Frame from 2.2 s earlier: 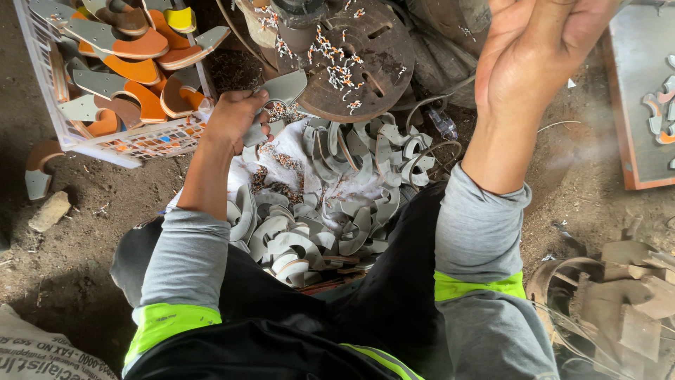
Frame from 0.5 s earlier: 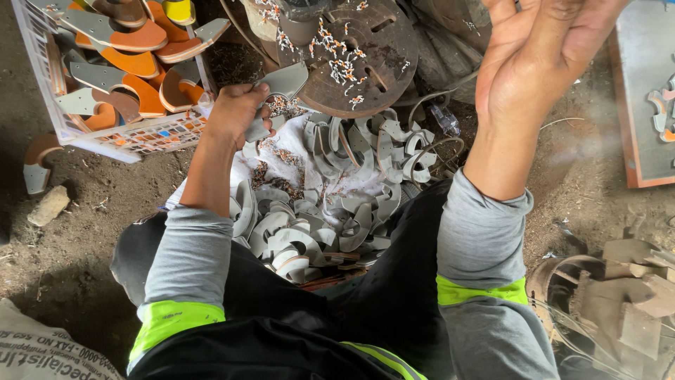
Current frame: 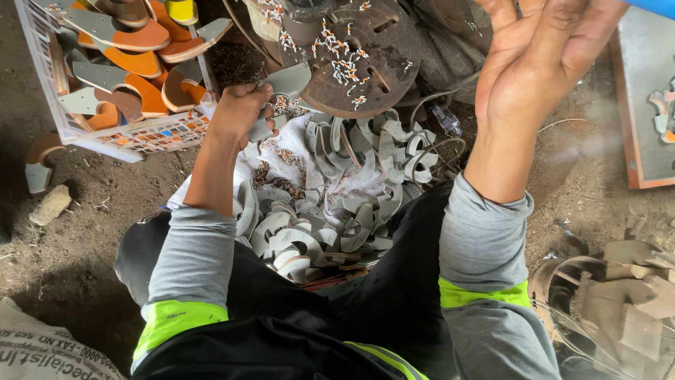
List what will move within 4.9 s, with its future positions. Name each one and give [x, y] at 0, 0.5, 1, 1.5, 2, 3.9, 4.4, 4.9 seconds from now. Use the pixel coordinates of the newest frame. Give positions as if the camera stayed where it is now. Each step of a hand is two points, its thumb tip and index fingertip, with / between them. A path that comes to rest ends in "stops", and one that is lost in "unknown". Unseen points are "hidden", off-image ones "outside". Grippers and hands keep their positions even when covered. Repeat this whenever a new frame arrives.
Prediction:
blue drill press lever handle: [652, 6] [415, 52] [509, 40] [672, 19] [619, 32] hidden [407, 38] hidden
gray curved flat piece: [283, 82] [285, 81] [286, 77] [298, 75] [299, 74] [289, 59] [293, 65] [289, 114]
left hand: [271, 84]/[275, 97] [270, 83]/[272, 97] [274, 82]/[277, 89] [285, 77]/[289, 84] [286, 77]/[290, 85] [278, 64]/[281, 68] [280, 65]/[284, 69] [280, 115]/[280, 120]
right hand: outside [459, 79]/[435, 82] unknown

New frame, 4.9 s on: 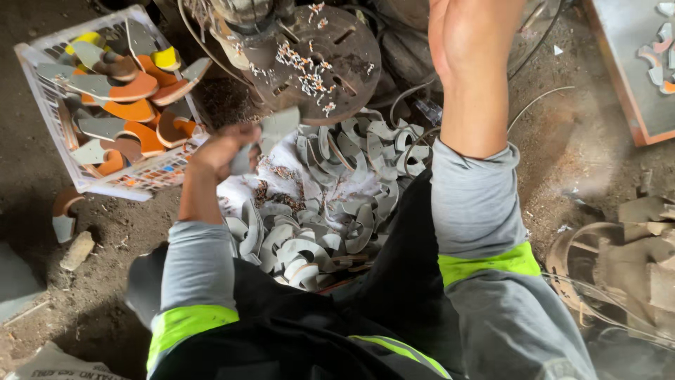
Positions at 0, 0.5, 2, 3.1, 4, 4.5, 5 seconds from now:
blue drill press lever handle: hidden hidden outside outside [360, 50] [410, 33] [486, 7]
gray curved flat piece: hidden hidden [259, 105] [259, 103] [257, 100] [263, 95] [269, 92]
left hand: [261, 131]/[262, 137] [315, 171]/[314, 175] [251, 108]/[255, 121] [250, 106]/[254, 119] [248, 103]/[249, 115] [252, 105]/[254, 109] [258, 101]/[260, 104]

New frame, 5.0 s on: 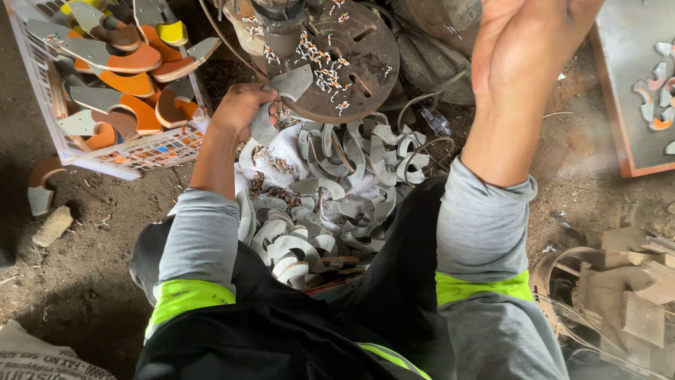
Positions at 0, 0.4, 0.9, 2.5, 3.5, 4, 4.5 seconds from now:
blue drill press lever handle: [527, 26] [638, 3] [618, 6] hidden [391, 59] hidden hidden
gray curved flat piece: [287, 85] [288, 87] [287, 87] [282, 76] [285, 76] [265, 196] hidden
left hand: [275, 94]/[276, 97] [276, 94]/[276, 97] [277, 95]/[275, 98] [272, 83]/[273, 89] [273, 81]/[275, 89] [289, 189]/[290, 190] [339, 207]/[337, 204]
right hand: outside outside outside outside [435, 85]/[420, 85] unknown

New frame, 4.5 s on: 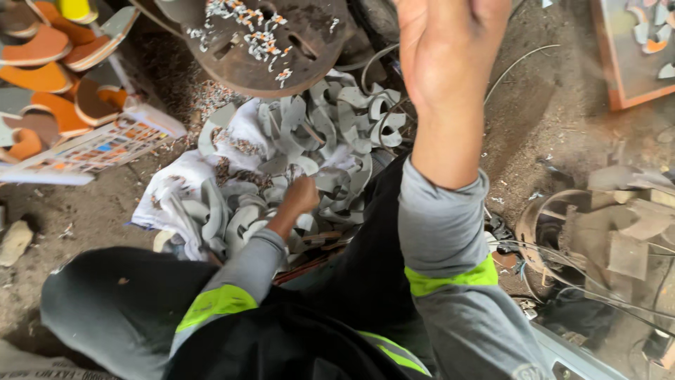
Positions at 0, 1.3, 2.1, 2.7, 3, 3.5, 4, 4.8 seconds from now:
gray curved flat piece: hidden hidden [235, 108] [199, 76] [199, 78] [197, 77] [197, 77] [199, 71]
left hand: [312, 188]/[310, 185] [363, 163]/[365, 157] [217, 136]/[221, 121] [180, 89]/[190, 98] stops

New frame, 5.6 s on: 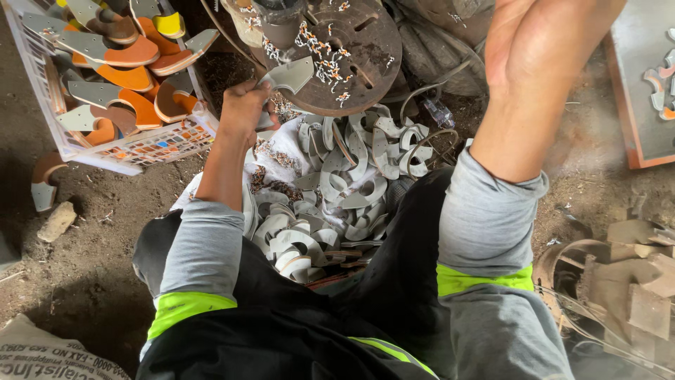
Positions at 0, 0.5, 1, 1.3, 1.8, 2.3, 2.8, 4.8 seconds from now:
blue drill press lever handle: hidden hidden [635, 2] [409, 49] hidden hidden hidden hidden
left hand: [269, 83]/[274, 88] [270, 83]/[274, 87] [270, 83]/[275, 85] [270, 82]/[275, 90] [271, 82]/[277, 87] [265, 77]/[273, 81] [264, 75]/[272, 80] [308, 157]/[300, 152]

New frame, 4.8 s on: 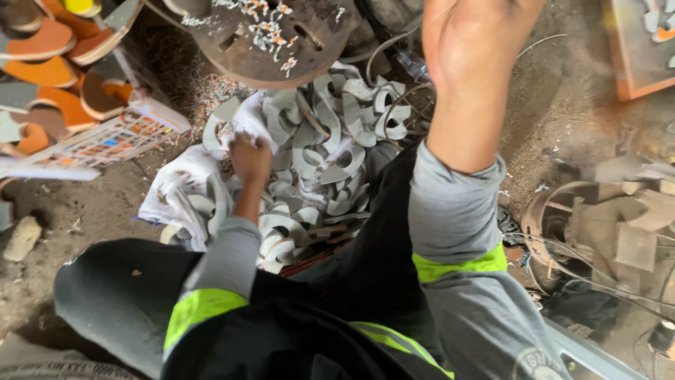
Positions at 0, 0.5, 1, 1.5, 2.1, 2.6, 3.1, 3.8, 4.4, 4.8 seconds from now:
blue drill press lever handle: hidden outside outside outside outside outside hidden hidden outside [367, 12]
gray curved flat piece: hidden hidden [341, 190] [263, 114] [207, 84] [201, 73] [202, 72] [205, 69] stops
left hand: [269, 145]/[260, 141] [341, 195]/[337, 182] [335, 200]/[333, 193] [236, 115]/[238, 104] [176, 94]/[186, 89] [180, 83]/[189, 87] [181, 82]/[190, 86] [183, 81]/[192, 84] [182, 81]/[191, 84] [187, 80]/[196, 89]

